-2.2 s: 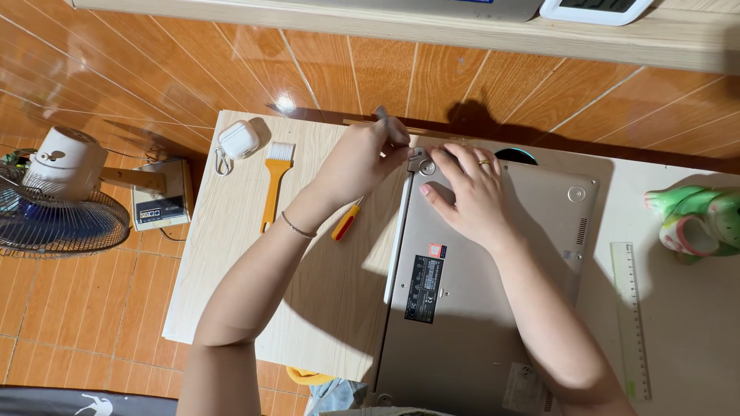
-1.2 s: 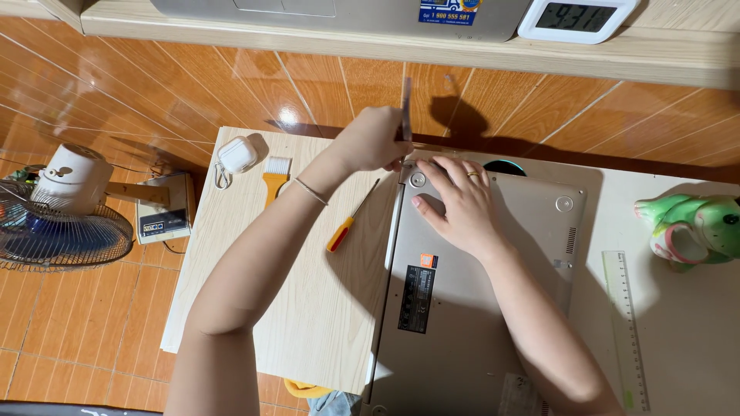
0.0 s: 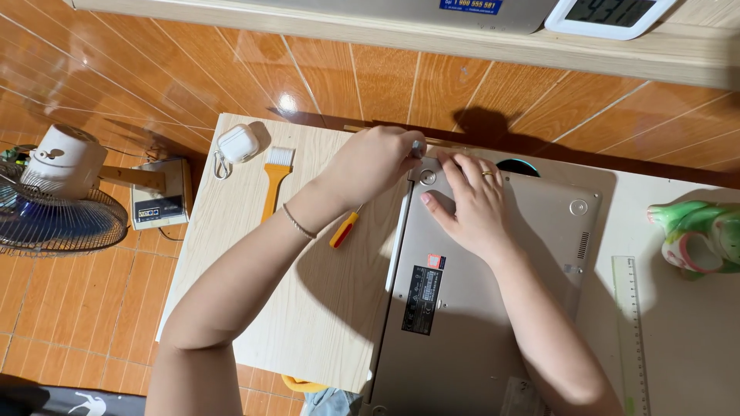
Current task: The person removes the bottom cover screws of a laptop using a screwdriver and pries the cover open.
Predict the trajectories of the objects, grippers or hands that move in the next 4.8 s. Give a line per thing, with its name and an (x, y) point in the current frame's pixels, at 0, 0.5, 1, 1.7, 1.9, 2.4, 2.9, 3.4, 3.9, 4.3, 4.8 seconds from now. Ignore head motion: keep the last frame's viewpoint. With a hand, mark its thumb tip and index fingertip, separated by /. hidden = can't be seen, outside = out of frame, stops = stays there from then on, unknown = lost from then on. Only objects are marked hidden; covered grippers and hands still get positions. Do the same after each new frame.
metal tweezers: (416, 148) (452, 138) (396, 157) (333, 177) (335, 183) (350, 165) stops
yellow and red screwdriver: (348, 223) (348, 223) (348, 223) (348, 223) (348, 223) (348, 220) (393, 190) hidden hidden hidden hidden
left hand: (420, 165)/(415, 155) (429, 154)/(429, 146) (417, 173)/(421, 155) (334, 195)/(328, 183) (335, 199)/(325, 186) (351, 224)/(342, 214) (390, 184)/(383, 164) (485, 155)/(482, 157) (536, 180)/(544, 169) (540, 177)/(548, 167) (537, 170)/(532, 163)
right hand: (425, 197)/(443, 156) (425, 198)/(441, 157) (425, 200)/(442, 161) (423, 197)/(439, 155) (423, 198)/(439, 155) (424, 198)/(441, 153) (515, 178)/(520, 160) (517, 189)/(527, 173) (520, 196)/(533, 168) stops

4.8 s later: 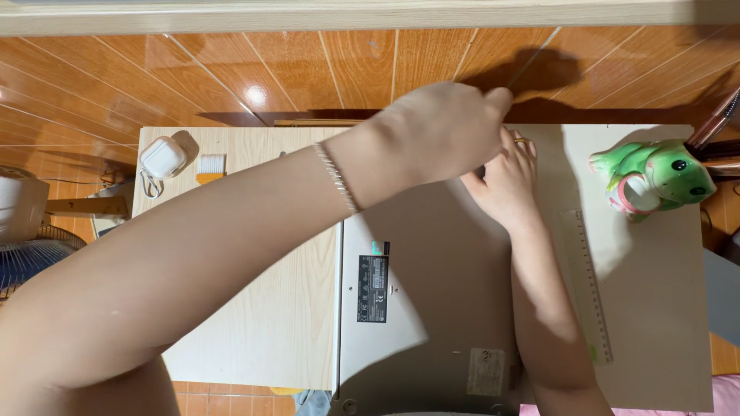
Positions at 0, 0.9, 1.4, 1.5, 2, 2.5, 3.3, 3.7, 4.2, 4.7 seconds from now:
left hand: (460, 141)/(455, 134) (472, 129)/(469, 128) (465, 122)/(466, 109) (468, 120)/(464, 120) (457, 140)/(473, 123) (455, 120)/(449, 123) (466, 140)/(486, 120) (456, 128)/(457, 114) (469, 120)/(462, 124) (456, 133)/(461, 120)

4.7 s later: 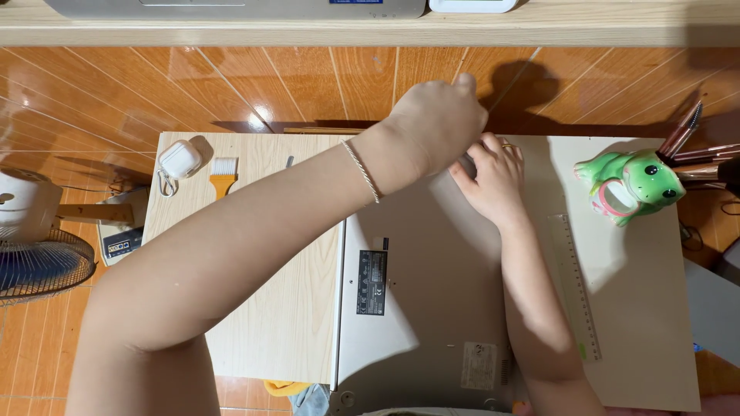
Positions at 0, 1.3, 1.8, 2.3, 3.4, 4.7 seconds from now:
yellow and red screwdriver: hidden (410, 142) (347, 137) (300, 215) stops
left hand: (449, 138)/(453, 127) (422, 114)/(394, 124) (332, 131)/(335, 137) (295, 224)/(292, 217) stops
right hand: (450, 166)/(463, 151) (449, 160)/(459, 150) (448, 163)/(447, 147) (436, 163)/(438, 154) (436, 151)/(437, 152) (438, 213)/(440, 209)

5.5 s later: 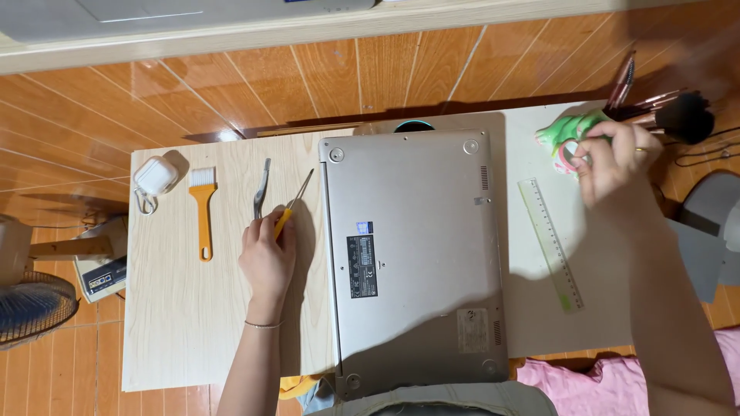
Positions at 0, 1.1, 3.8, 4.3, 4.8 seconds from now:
metal tweezers: (261, 190) (261, 190) (252, 185) (241, 174) (241, 174)
left hand: (286, 220)/(279, 212) (285, 222)/(277, 212) (257, 198)/(249, 188) (257, 201)/(245, 188) (269, 228)/(265, 203)
right hand: (576, 158)/(581, 157) (414, 127)/(415, 125) unknown

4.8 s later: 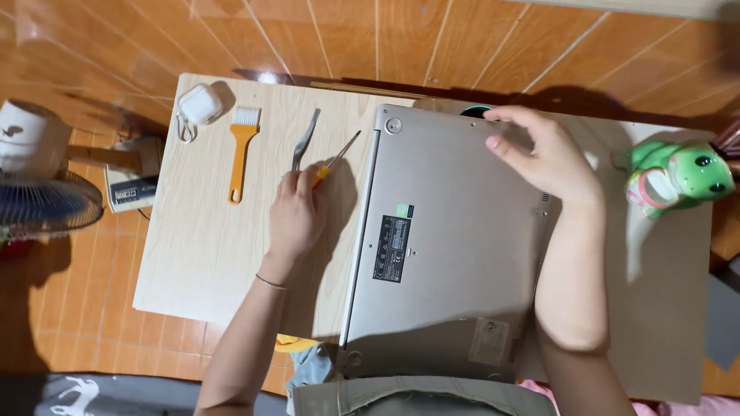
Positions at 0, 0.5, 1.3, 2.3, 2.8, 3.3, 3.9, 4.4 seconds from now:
metal tweezers: (303, 141) (303, 141) (303, 141) (303, 141) (303, 141) (303, 141) (287, 119) (303, 122)
yellow and red screwdriver: (325, 170) (315, 162) (322, 135) (318, 132) (292, 154) (291, 175) stops
left hand: (311, 192)/(312, 165) (313, 167)/(309, 160) (324, 151)/(323, 137) (326, 146)/(326, 134) (311, 153)/(305, 147) (318, 164)/(307, 152) (300, 142)/(295, 129) (352, 117)/(348, 113)
right hand: (489, 135)/(491, 114) (453, 149)/(455, 113) stops

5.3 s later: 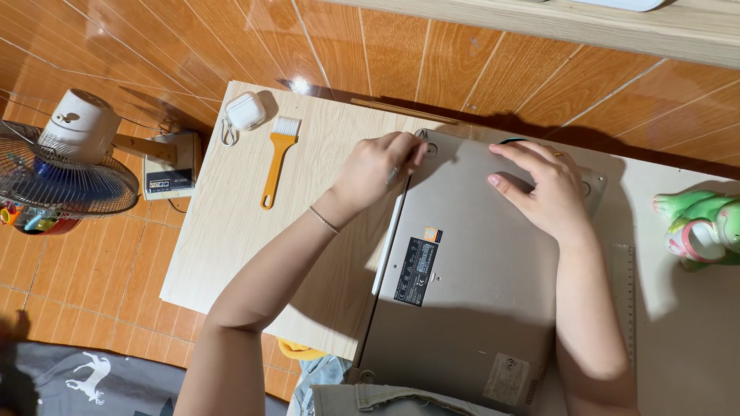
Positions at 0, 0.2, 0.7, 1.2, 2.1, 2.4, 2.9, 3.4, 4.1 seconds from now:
metal tweezers: (400, 165) (378, 134) (338, 131) (332, 193) stops
yellow and red screwdriver: (351, 185) (351, 185) (351, 185) (368, 167) hidden hidden hidden hidden hidden
left hand: (425, 152)/(410, 151) (409, 123)/(404, 135) (348, 136)/(328, 145) (355, 189)/(361, 169) (407, 118)/(396, 122) (435, 121)/(420, 126) (444, 111)/(462, 95) (443, 101)/(438, 101) (440, 102)/(439, 105)

